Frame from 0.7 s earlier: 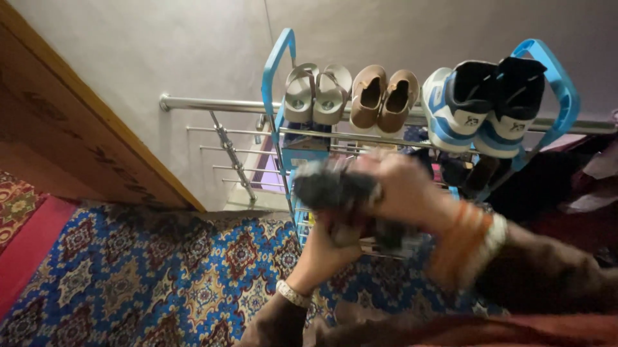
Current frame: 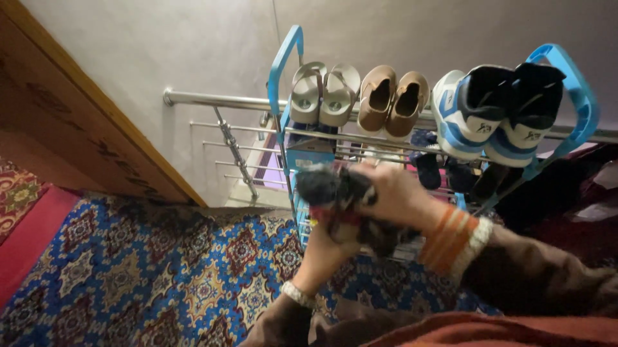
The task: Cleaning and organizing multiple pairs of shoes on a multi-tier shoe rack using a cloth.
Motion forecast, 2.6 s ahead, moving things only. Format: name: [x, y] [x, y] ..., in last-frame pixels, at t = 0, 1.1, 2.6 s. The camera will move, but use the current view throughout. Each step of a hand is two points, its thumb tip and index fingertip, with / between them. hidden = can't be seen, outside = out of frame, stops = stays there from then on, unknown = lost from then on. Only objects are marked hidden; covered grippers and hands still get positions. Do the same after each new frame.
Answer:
dark patterned cloth: [350, 198] [332, 179] [384, 145]
dark two-strap sandal: [346, 214] [326, 203] [278, 160]
left hand: [360, 248]/[352, 212] [331, 241]/[319, 203] [246, 214]/[269, 186]
right hand: [354, 201]/[349, 173] [334, 183]/[334, 153] [389, 165]/[394, 127]

